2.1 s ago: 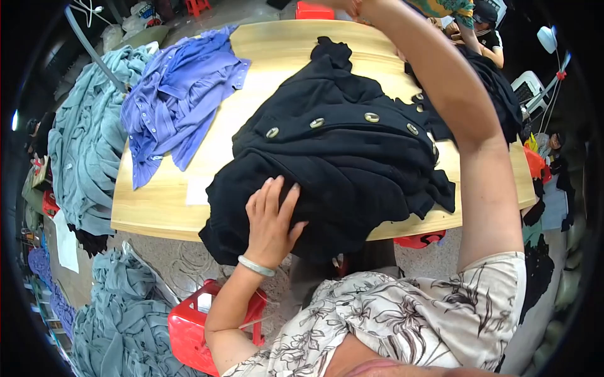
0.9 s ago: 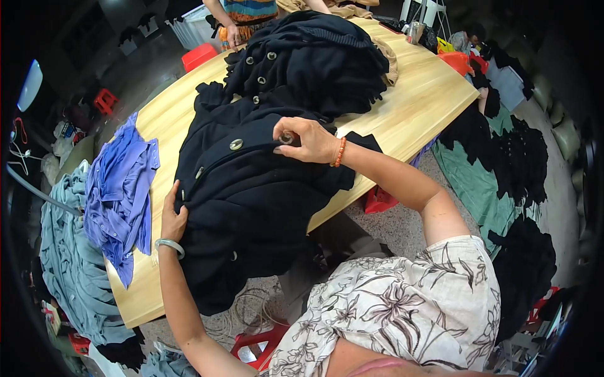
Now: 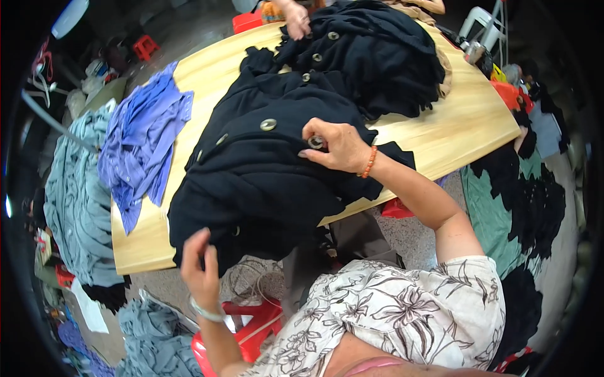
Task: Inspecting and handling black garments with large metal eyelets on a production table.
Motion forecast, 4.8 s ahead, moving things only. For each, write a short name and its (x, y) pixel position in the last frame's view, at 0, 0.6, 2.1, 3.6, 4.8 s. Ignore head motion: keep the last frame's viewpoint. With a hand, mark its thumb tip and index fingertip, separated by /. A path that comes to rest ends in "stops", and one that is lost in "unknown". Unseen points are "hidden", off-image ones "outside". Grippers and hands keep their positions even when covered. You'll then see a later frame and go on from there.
black buttoned cardigan: (274, 146) (271, 149) (268, 141) (225, 137) (228, 118)
left hand: (209, 249)/(206, 234) (220, 228)/(196, 211) (201, 155)/(206, 131) (123, 154)/(124, 140) (138, 138)/(138, 128)
right hand: (304, 153)/(311, 137) (285, 161)/(291, 143) (325, 119)/(323, 111) (327, 46)/(308, 36) (319, 13)/(311, 8)

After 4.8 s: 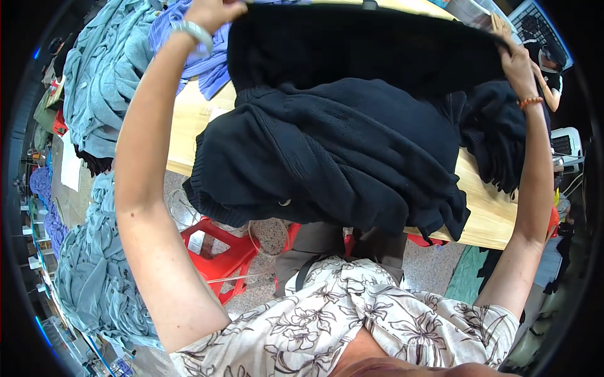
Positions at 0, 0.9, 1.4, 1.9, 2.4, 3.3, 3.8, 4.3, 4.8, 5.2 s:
black buttoned cardigan: (359, 57) (407, 117) (394, 123) (359, 98) (369, 94) (365, 159) (344, 164) (370, 154) (371, 145) (367, 146)
left hand: (236, 9)/outside (146, 63)/(159, 41) (224, 53)/(223, 54) (272, 85)/(267, 70) (260, 76)/(255, 67) (235, 211)/(226, 164) (253, 234)/(252, 227) (239, 196)/(238, 187) (256, 195)/(252, 191) (252, 191)/(253, 188)
right hand: (499, 44)/(494, 32) (320, 160)/(335, 129) (484, 186)/(487, 184) (443, 107)/(442, 98) (468, 80)/(467, 74) (490, 158)/(495, 144) (270, 235)/(262, 221) (273, 215)/(271, 201) (271, 216)/(271, 205) (274, 220)/(267, 194)

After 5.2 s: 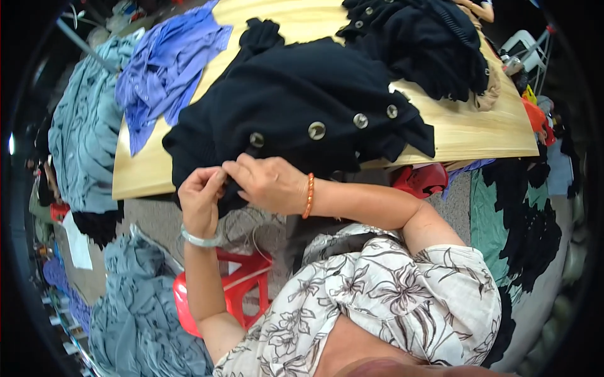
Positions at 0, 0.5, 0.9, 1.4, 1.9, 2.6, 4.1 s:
black buttoned cardigan: (293, 104) (285, 114) (280, 120) (268, 116) (255, 125) (255, 128) (315, 112)
left hand: (219, 172)/(219, 171) (224, 186)/(224, 171) (217, 179)/(220, 171) (260, 149)/(259, 137) (271, 143)/(270, 143) (273, 166)/(273, 146) (315, 128)/(310, 115)
right hand: (245, 192)/(227, 165) (245, 180)/(235, 163) (253, 185)/(239, 175) (281, 174)/(275, 164) (286, 159)/(276, 145) (282, 154)/(274, 138) (338, 147)/(336, 137)

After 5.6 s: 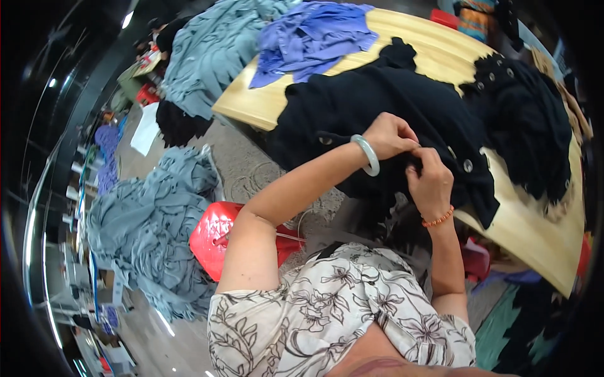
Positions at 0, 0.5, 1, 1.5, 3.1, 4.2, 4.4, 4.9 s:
black buttoned cardigan: (387, 118) (375, 116) (407, 117) (423, 132) (431, 133) (434, 131) (429, 131) (431, 125)
left hand: (415, 146)/(412, 143) (404, 167)/(408, 149) (386, 143)/(395, 142) (376, 146)/(375, 143) (421, 157)/(418, 159) (424, 155)/(428, 147) (448, 161)/(451, 156) (439, 176)/(444, 170)
right hand: (413, 163)/(416, 152) (413, 160)/(415, 142) (408, 159)/(404, 149) (428, 170)/(431, 160) (415, 179)/(432, 157) (451, 182)/(453, 174) (451, 184)/(454, 176) (443, 193)/(450, 186)

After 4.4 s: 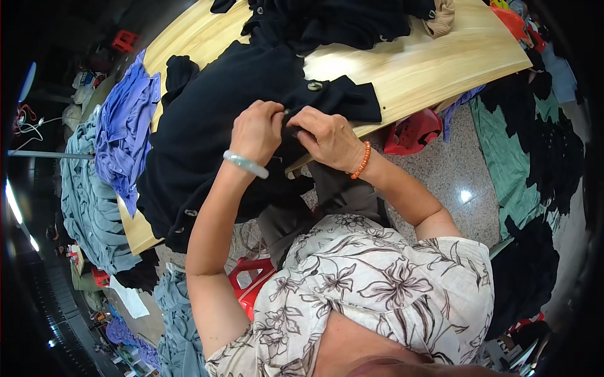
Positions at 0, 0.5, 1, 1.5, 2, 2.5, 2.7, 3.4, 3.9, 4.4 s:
black buttoned cardigan: (236, 118) (237, 107) (233, 114) (216, 125) (215, 134) (247, 114) (244, 111) (232, 117) (214, 130) (212, 146)
left hand: (280, 117)/(279, 108) (292, 130)/(293, 119) (296, 116)/(294, 114) (300, 130)/(298, 116) (297, 127)/(299, 124) (289, 136)/(270, 132) (311, 110)/(305, 101) (320, 93)/(316, 97) (336, 104)/(331, 92) (326, 97)/(327, 90)
right hand: (304, 129)/(298, 121) (307, 143)/(306, 133) (306, 136)/(303, 119) (311, 128)/(304, 112) (322, 121)/(306, 114) (319, 132)/(318, 119) (331, 121)/(328, 110) (334, 113)/(329, 102) (342, 106)/(331, 84) (352, 92)/(336, 88)

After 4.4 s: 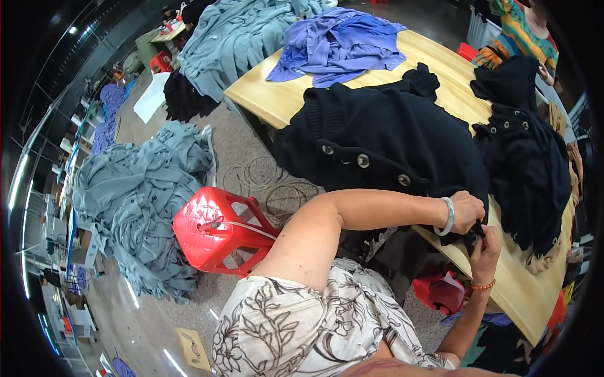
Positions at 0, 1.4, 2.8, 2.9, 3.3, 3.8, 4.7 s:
black buttoned cardigan: (392, 146) (542, 246) (502, 41) (475, 0) hidden hidden hidden
black buttoned cardigan: hidden (430, 130) (430, 130) (430, 130) (430, 130) (430, 130) (399, 149)
left hand: (470, 223)/(473, 221) (511, 186)/(530, 135) (410, 159)/(415, 120) (424, 161)/(431, 122) (410, 168)/(416, 131) (430, 165)/(435, 126) (321, 63)/(322, 64)
right hand: (481, 239)/(480, 228) (464, 192)/(490, 162) (488, 22)/outside (493, 27)/(492, 20) (420, 129)/(400, 114) (379, 271)/(339, 260) (472, 138)/(480, 128)

